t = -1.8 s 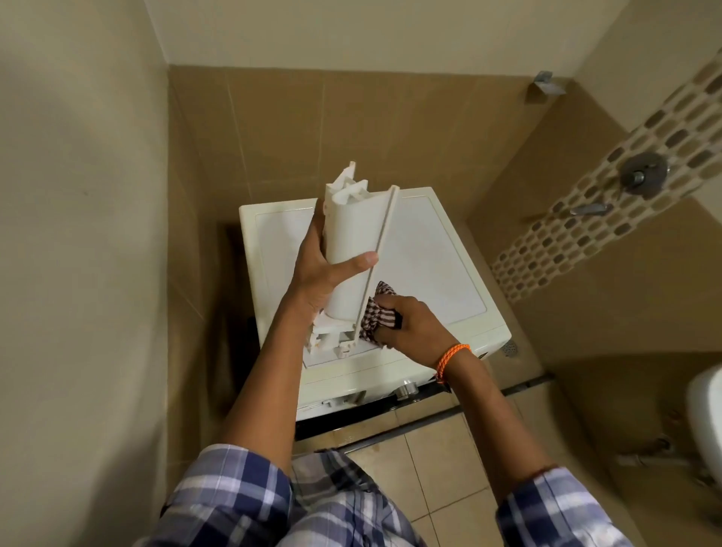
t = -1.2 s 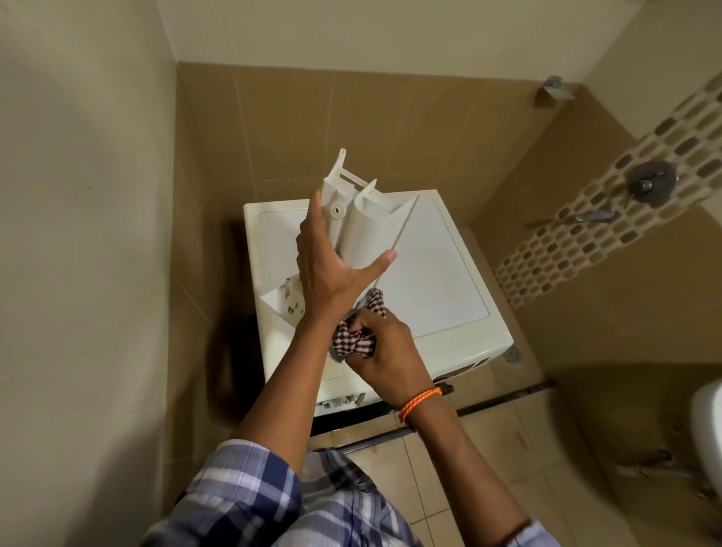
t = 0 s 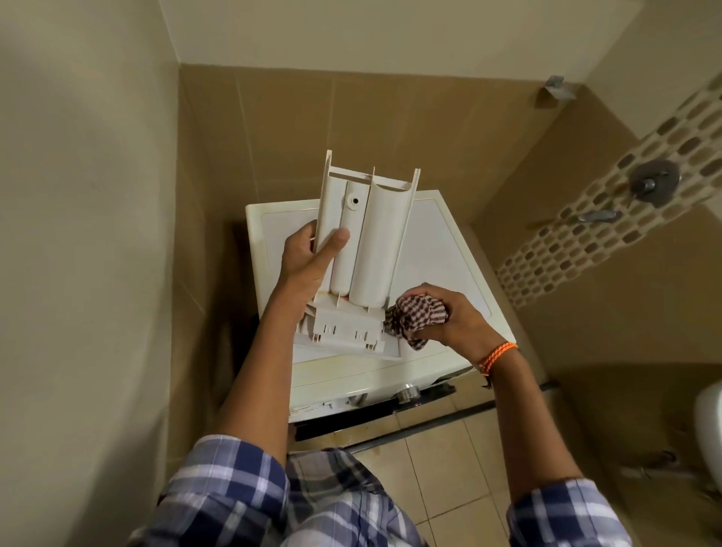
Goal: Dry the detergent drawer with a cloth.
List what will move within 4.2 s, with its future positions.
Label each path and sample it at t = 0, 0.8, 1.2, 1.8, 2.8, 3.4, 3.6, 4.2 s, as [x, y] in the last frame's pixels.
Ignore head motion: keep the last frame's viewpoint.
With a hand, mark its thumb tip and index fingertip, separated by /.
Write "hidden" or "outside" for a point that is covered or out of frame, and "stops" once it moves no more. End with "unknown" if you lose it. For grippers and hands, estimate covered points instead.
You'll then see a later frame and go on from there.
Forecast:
white plastic detergent drawer: [357, 257] [363, 276] [362, 258] [356, 257] [367, 264] [368, 293] [352, 273] [369, 292]
checkered cloth: [415, 316] [410, 345] [382, 332] [431, 298] [387, 274] [396, 245] [378, 283] [392, 235]
left hand: [347, 227]/[344, 227] [358, 240]/[356, 237] [354, 229]/[343, 225] [351, 230]/[338, 237] [338, 226]/[347, 239] [343, 235]/[368, 251] [317, 220]/[338, 236] [347, 234]/[368, 251]
right hand: [410, 334]/[404, 303] [418, 364]/[407, 341] [376, 342]/[385, 323] [418, 309]/[428, 295] [355, 290]/[385, 256] [376, 242]/[411, 203] [370, 294]/[393, 257] [376, 245]/[405, 203]

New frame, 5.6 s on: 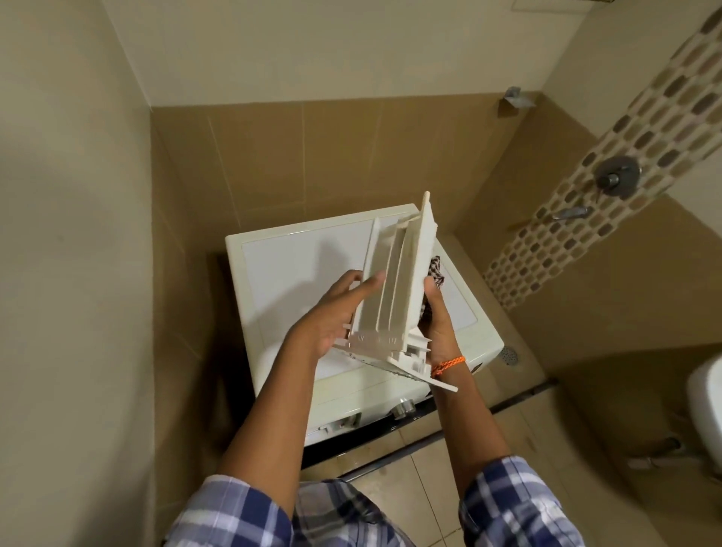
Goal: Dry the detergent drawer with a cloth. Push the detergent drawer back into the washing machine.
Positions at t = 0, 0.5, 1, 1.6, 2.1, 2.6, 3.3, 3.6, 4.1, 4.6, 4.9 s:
white plastic detergent drawer: [397, 293] [357, 302] [346, 302] [347, 291] [349, 298] [348, 298] [345, 296] [350, 345] [351, 486] [335, 531] [327, 510]
checkered cloth: [433, 280] [434, 277] [363, 286] [368, 247] [435, 196] [398, 262] [460, 282] [446, 353] [400, 470] hidden hidden
left hand: [393, 270]/[377, 277] [337, 268]/[328, 274] [313, 253]/[334, 268] [361, 295]/[345, 283] [352, 307]/[340, 284] [358, 310]/[346, 280] [335, 284]/[329, 275] [331, 313]/[323, 311] [303, 439]/[306, 438] [297, 484]/[318, 516] [301, 465]/[308, 506]
right hand: [419, 280]/[391, 284] [432, 255]/[443, 259] [369, 307]/[364, 286] [358, 257]/[345, 230] [444, 185]/[432, 163] [369, 253]/[376, 249] [452, 270]/[461, 278] [431, 331]/[440, 332] [380, 456]/[378, 413] [362, 499]/[359, 479] [357, 486]/[359, 471]

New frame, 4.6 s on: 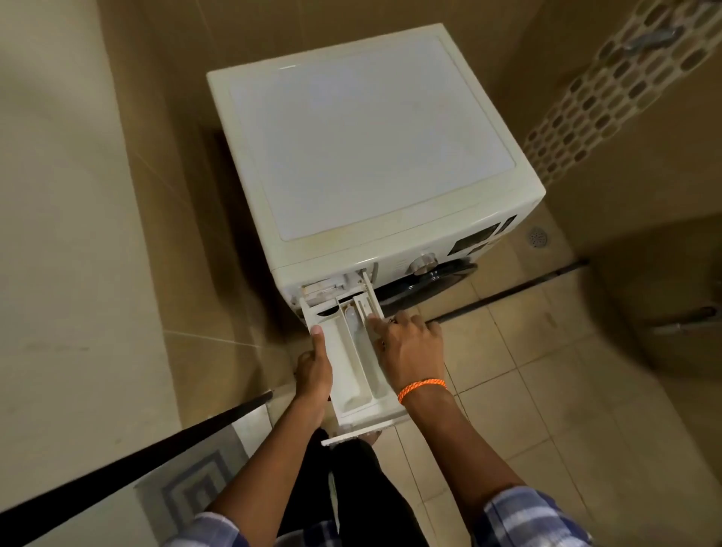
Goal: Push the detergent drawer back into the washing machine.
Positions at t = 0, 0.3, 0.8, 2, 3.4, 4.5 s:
white plastic detergent drawer: [354, 363] [346, 349] [344, 339] [346, 318] [338, 292] [341, 303]
checkered cloth: hidden hidden hidden [400, 364] [348, 332] [357, 350]
left hand: [313, 323]/[338, 353] [317, 309]/[327, 345] [313, 308]/[323, 334] [301, 315]/[312, 320] [322, 306]/[336, 312] [333, 331]/[338, 332]
right hand: [381, 336]/[377, 320] [376, 328]/[377, 316] [374, 311]/[371, 309] [377, 348]/[391, 334] [359, 303]/[351, 309] [368, 321]/[360, 330]

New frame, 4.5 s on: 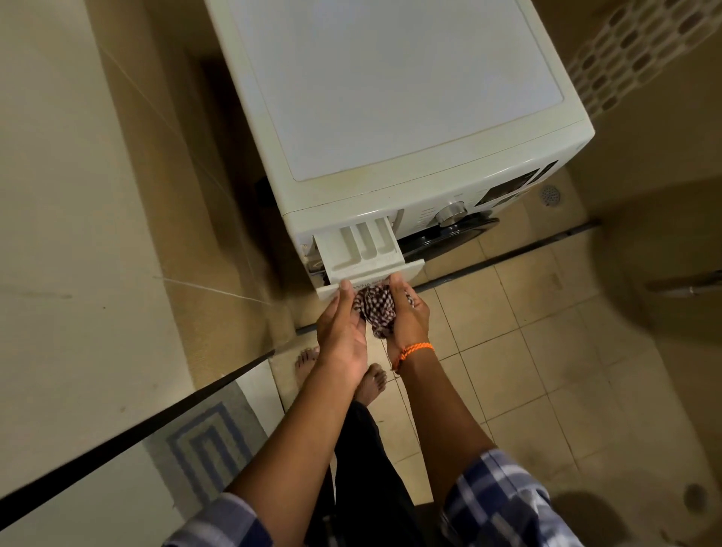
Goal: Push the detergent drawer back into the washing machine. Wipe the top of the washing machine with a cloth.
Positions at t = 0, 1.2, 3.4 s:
white plastic detergent drawer: [361, 256] [346, 237] [346, 237]
checkered cloth: [378, 307] [346, 156] [431, 167]
left hand: [353, 285]/[356, 288] [274, 161]/[280, 143] [339, 147]/[330, 131]
right hand: [392, 276]/[380, 286] [372, 124]/[370, 113] [443, 169]/[488, 156]

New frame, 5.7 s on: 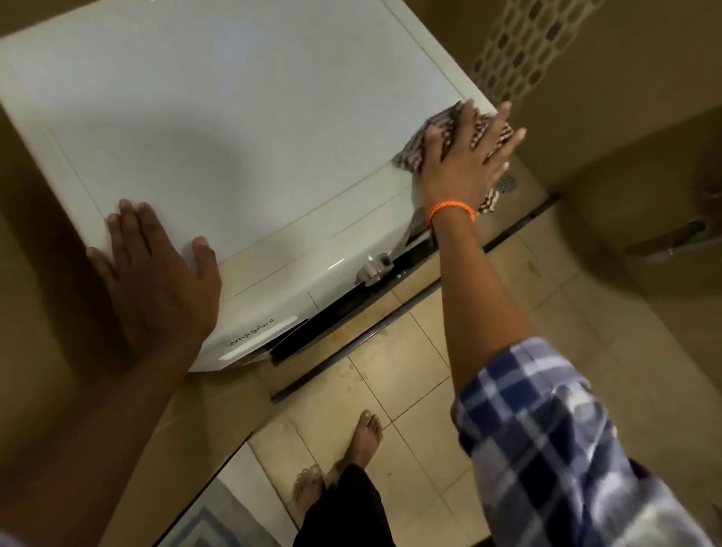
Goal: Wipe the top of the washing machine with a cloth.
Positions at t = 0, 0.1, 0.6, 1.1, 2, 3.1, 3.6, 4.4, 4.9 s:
checkered cloth: [451, 147] [404, 174] [329, 210] [347, 167] [363, 122] [255, 155] [310, 120] [111, 160] [391, 50]
left hand: [191, 240]/[129, 205] [189, 238]/[127, 204] [168, 235]/[125, 208] [150, 233]/[122, 204] [162, 226]/[101, 207] [162, 219]/[99, 189] [177, 224]/[133, 195] [174, 232]/[84, 194] [180, 233]/[128, 193]
right hand: [439, 126]/[475, 107] [379, 156]/[412, 125] [286, 221]/[279, 171] [303, 161]/[321, 116] [325, 124]/[341, 78] [212, 173]/[207, 125] [277, 134]/[273, 91] [77, 199]/[42, 157] [354, 47]/[374, 14]

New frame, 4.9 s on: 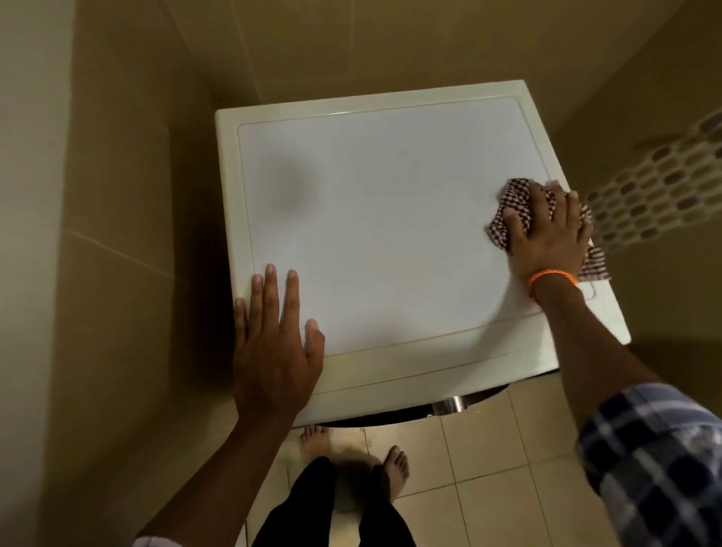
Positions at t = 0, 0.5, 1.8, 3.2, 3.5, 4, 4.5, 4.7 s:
checkered cloth: [541, 223] [282, 238] [482, 178] [391, 164] [260, 184] [512, 140] [254, 162] [290, 148]
left hand: [309, 320]/[286, 273] [300, 314]/[246, 277] [290, 276]/[254, 234] stops
right hand: [510, 211]/[537, 186] [245, 256]/[240, 219] [459, 173]/[474, 146] [361, 159]/[374, 133] [224, 201]/[214, 165] [490, 132]/[510, 109] [211, 167]/[212, 129] [257, 151]/[260, 119]

